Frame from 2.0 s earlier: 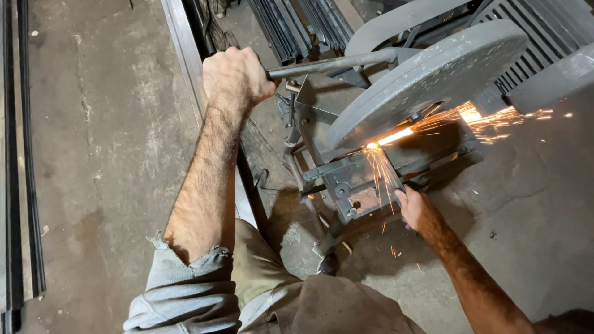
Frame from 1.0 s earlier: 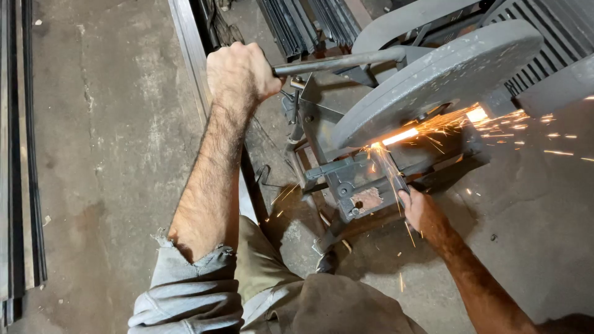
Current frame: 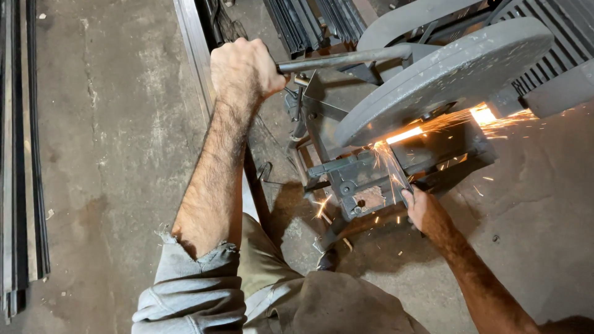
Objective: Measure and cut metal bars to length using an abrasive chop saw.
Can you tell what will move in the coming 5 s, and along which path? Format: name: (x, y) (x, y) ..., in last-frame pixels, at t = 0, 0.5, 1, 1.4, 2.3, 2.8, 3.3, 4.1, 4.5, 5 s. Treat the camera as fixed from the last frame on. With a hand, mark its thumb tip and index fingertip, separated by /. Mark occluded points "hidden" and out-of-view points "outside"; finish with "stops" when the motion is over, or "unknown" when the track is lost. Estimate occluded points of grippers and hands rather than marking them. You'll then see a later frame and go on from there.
left hand: (279, 74)/(251, 74) (281, 75)/(253, 69) (280, 74)/(253, 74) (274, 70)/(253, 70) (267, 73)/(251, 69) (264, 76)/(252, 72) (262, 70)/(250, 73) (263, 70)/(249, 74) (263, 69)/(250, 70) (262, 66)/(249, 73)

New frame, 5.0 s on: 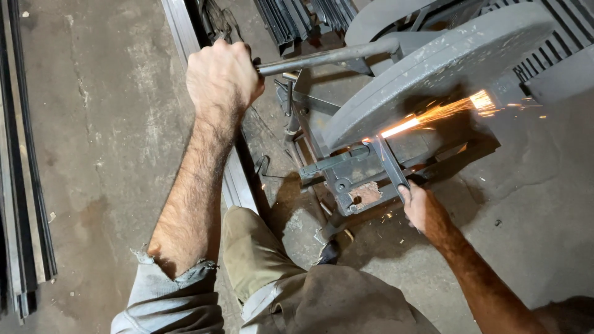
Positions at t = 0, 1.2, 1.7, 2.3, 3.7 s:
left hand: (245, 63)/(232, 71) (244, 59)/(232, 73) (243, 63)/(235, 68) (242, 81)/(234, 75) unknown
right hand: (400, 188)/(400, 189) (400, 188)/(401, 189) (400, 188)/(402, 189) (403, 185)/(404, 185) (382, 172)/(380, 183)

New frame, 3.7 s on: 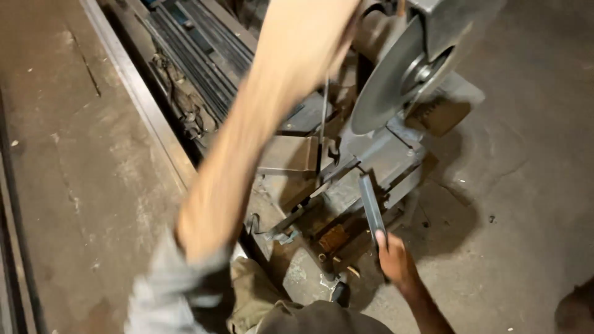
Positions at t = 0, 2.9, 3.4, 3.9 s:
right hand: (379, 232)/(380, 241) (288, 235)/(305, 234) (365, 213)/(378, 209) (261, 179)/(271, 189)

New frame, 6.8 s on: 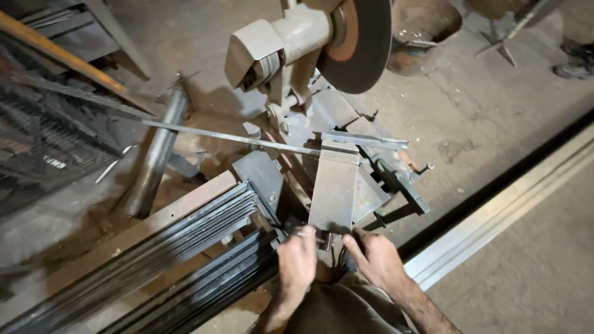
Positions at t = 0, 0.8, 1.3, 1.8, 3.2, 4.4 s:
long thin metal bar: (251, 141) (251, 141) (251, 141) (251, 141) (251, 141) (201, 64)
steel vise screw T-handle: (327, 241) (327, 242) (332, 241) (326, 246) (340, 243) (335, 249)
left hand: (313, 233)/(316, 241) (295, 231)/(298, 234) (334, 257)/(314, 237) (324, 244)/(321, 247) (317, 229)/(314, 244) (285, 118)/(267, 111)
right hand: (345, 240)/(352, 241) (347, 239)/(344, 253) (351, 242)/(355, 249) (325, 251)/(342, 240) (369, 236)/(386, 238) (400, 293)/(416, 301)

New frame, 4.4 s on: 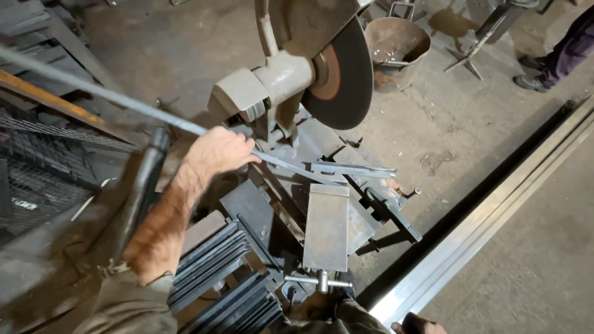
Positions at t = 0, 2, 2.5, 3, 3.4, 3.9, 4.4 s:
long thin metal bar: (167, 118) (199, 67) (161, 276) (102, 332) (97, 330) (97, 330) hidden
long thin metal bar: hidden hidden hidden outside outside outside (161, 316)
left hand: (262, 159)/(242, 153) (152, 50)/(119, 82) (68, 257)/(58, 297) outside outside outside (162, 331)/(169, 308)

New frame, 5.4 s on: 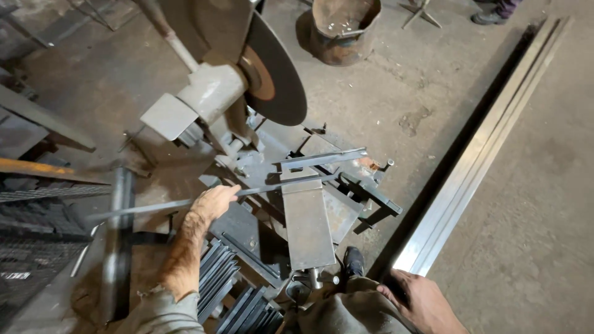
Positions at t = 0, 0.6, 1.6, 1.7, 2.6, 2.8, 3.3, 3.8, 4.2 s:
steel vise screw T-handle: (315, 278) (315, 278) (315, 278) (315, 278) (299, 282) (290, 292) (286, 296) (279, 300) (273, 302)
left hand: (228, 197)/(238, 188) (258, 192)/(251, 194) (319, 183)/(320, 181) (319, 182)/(320, 181) (314, 183)/(317, 178) (313, 185)/(316, 181) (307, 187)/(311, 184) stops
right hand: (379, 289)/(396, 282) (378, 276)/(389, 266) (381, 259)/(388, 254) (379, 262)/(383, 256) (309, 275)/(292, 288) (294, 293)/(284, 299) (293, 289)/(277, 302) (297, 292)/(286, 310) (290, 290)/(270, 292)

